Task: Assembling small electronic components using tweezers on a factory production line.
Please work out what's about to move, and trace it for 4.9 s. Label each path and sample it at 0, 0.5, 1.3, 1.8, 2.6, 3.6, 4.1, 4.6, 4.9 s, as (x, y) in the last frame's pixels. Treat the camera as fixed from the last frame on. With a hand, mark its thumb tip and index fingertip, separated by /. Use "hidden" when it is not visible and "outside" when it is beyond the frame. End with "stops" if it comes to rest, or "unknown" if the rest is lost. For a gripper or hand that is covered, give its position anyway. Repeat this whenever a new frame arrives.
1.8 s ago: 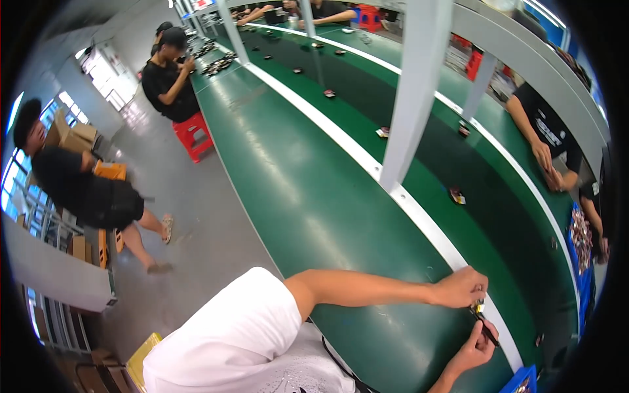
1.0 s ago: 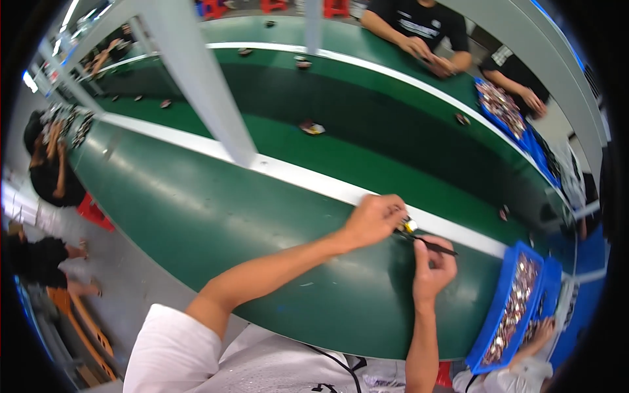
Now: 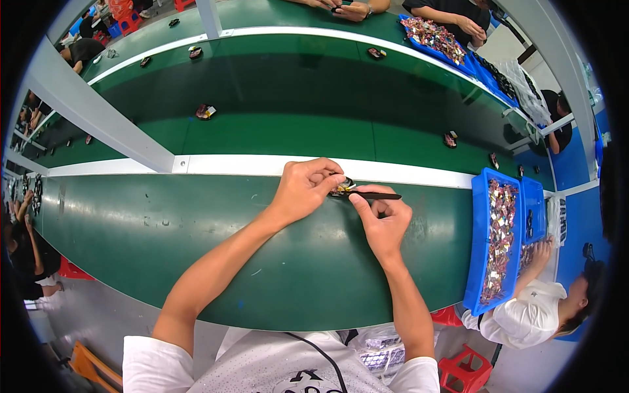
black tweezers: (376, 196) (383, 191) (385, 197) (382, 200) (381, 201) (372, 208) (360, 211) (370, 193) (364, 196)
small black electronic module with battery: (343, 187) (348, 190) (355, 186) (352, 186) hidden (357, 188) (356, 189) (324, 127) (307, 118)
right hand: (356, 196)/(361, 190) (364, 190)/(366, 186) (363, 194)/(366, 192) (361, 195)/(365, 193) (360, 195)/(364, 193) (354, 200)/(358, 197) (349, 202)/(349, 200) (359, 191)/(367, 188) (355, 193)/(360, 191)

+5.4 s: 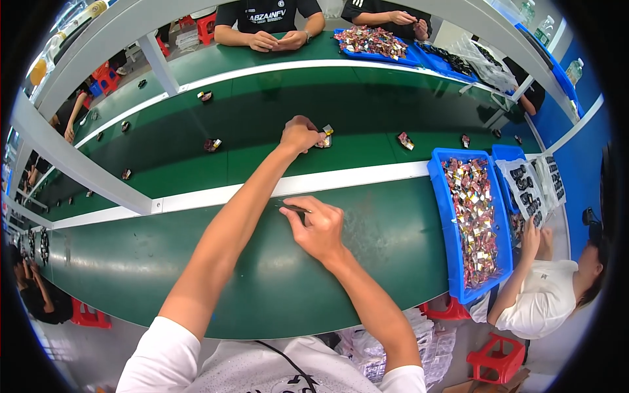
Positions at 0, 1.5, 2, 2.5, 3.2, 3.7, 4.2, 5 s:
black tweezers: (294, 207) (331, 198) (333, 199) (335, 197) (335, 198) (338, 198) (342, 202) (339, 210)
small black electronic module with battery: (323, 139) (281, 197) (284, 198) (286, 198) (285, 197) (290, 196) (291, 194) (296, 196)
left hand: (322, 135)/(313, 137) (292, 194)/(291, 194) (294, 194)/(293, 194) (295, 194)/(294, 193) (295, 193)/(293, 193) (298, 195)/(295, 192) (293, 190)/(298, 188) (297, 190)/(302, 189)
right hand: (287, 207)/(291, 203) (315, 202)/(317, 199) (317, 203)/(318, 199) (319, 202)/(321, 198) (319, 203)/(320, 198) (323, 202)/(323, 197) (323, 204)/(326, 200) (318, 209)/(323, 206)

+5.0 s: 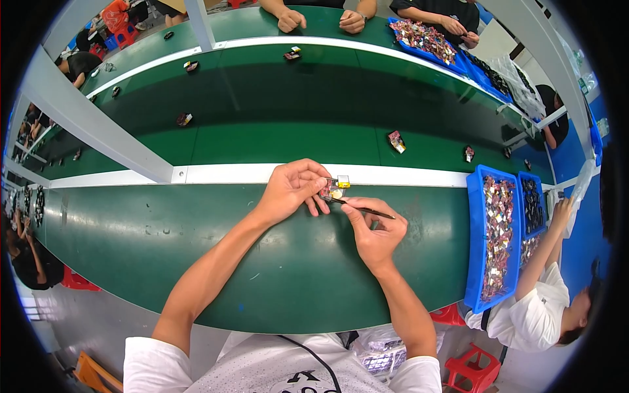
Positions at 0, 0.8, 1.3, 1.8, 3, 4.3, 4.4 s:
black tweezers: (368, 209) (373, 204) (377, 203) (374, 216) (391, 201) (420, 190) (420, 191)
small black electronic module with battery: (333, 190) (340, 194) (346, 191) (354, 194) (305, 112) (300, 114) (300, 114)
small black electronic module with battery: (396, 141) (396, 141) (396, 141) (396, 141) (396, 141) (392, 195) (391, 195)
left hand: (325, 179)/(329, 178) (332, 186)/(333, 183) (336, 182)/(337, 180) (346, 189)/(346, 183) (299, 111)/(290, 107) (373, 180)/(369, 182) (373, 180)/(370, 181)
right hand: (346, 204)/(352, 202) (353, 203)/(357, 206) (357, 203)/(361, 203) (356, 208)/(360, 206) (382, 196)/(389, 192) (403, 190)/(405, 185) (402, 191)/(405, 186)

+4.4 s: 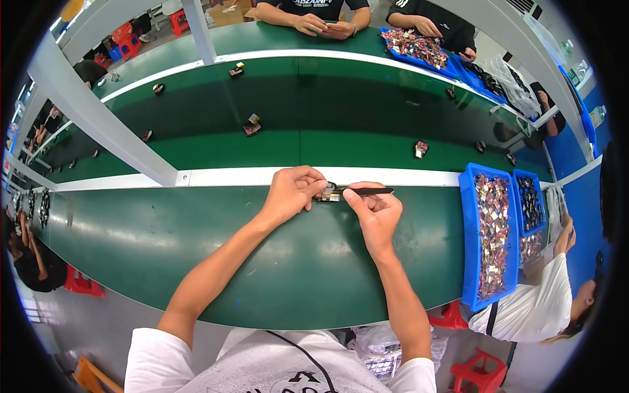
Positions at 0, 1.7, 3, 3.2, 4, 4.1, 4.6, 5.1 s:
black tweezers: (368, 191) (371, 199) (358, 202) (358, 203) (357, 210) (355, 211) (353, 202) (347, 205)
small black electronic module with battery: (328, 194) (337, 190) (326, 190) (328, 191) (333, 190) (334, 191) (335, 182) hidden
left hand: (324, 182)/(323, 184) (332, 179)/(336, 182) (323, 180)/(326, 181) (324, 182)/(328, 183) (331, 190)/(334, 183) (330, 190)/(332, 183) (321, 172)/(322, 169) (312, 111)/(310, 109)
right hand: (348, 191)/(351, 186) (351, 198)/(353, 198) (340, 201)/(345, 206) (340, 202)/(346, 206) (340, 205)/(343, 202) (339, 205)/(340, 203) (340, 198)/(344, 197) (339, 202)/(345, 198)

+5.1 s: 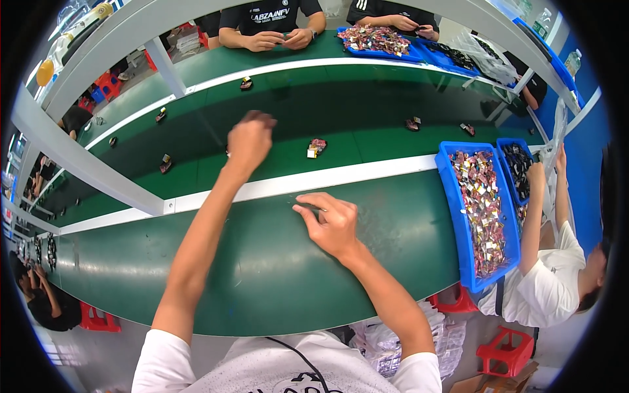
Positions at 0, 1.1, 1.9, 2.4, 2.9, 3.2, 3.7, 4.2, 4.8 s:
black tweezers: (310, 207) (331, 187) (332, 191) (334, 190) (333, 190) (330, 198) (324, 205) stops
small black electronic module with battery: (316, 148) (292, 196) (294, 191) (297, 194) stops
left hand: (268, 125)/(267, 124) (289, 186)/(293, 185) (293, 186)/(295, 187) (294, 188)/(298, 186) (292, 186)/(299, 184) stops
right hand: (301, 205)/(305, 201) (313, 190)/(316, 186) (316, 194)/(318, 189) (316, 195)/(318, 190) (317, 195)/(318, 191) (311, 200)/(314, 199) stops

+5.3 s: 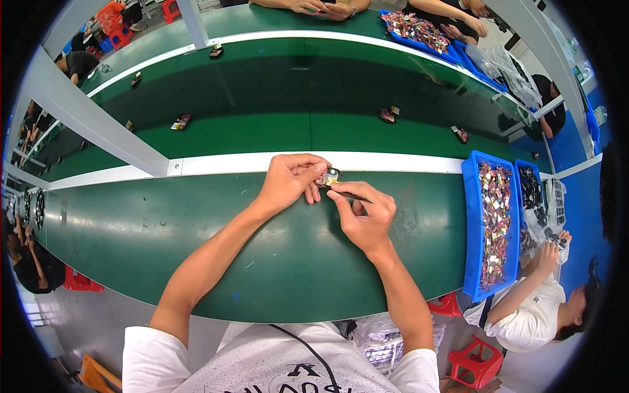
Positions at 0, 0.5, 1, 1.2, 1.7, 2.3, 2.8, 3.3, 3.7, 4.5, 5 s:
black tweezers: (352, 196) (348, 200) (341, 203) (350, 193) (345, 187) (343, 187) (372, 174) (372, 180) (371, 180) (375, 177) (373, 184)
small black electronic module with battery: (328, 178) (325, 179) (318, 179) (314, 159) (238, 114) stops
small black electronic module with battery: (388, 115) (388, 115) (388, 115) (388, 115) (388, 115) (366, 119) (340, 169) (336, 174) stops
left hand: (323, 165)/(328, 168) (328, 176)/(330, 169) (328, 174)/(327, 171) (317, 153)/(316, 151) (313, 89)/(310, 85) (347, 111)/(338, 111) (324, 156)/(321, 156) (331, 166)/(329, 164) stops
right hand: (334, 190)/(339, 185) (338, 194)/(339, 192) (332, 195)/(333, 196) (338, 188)/(341, 186) (338, 184)/(343, 182) (337, 185)/(343, 182) (352, 176)/(358, 176) (352, 181)/(357, 176) (351, 182)/(356, 176) (357, 181)/(359, 175) (353, 183)/(356, 185)

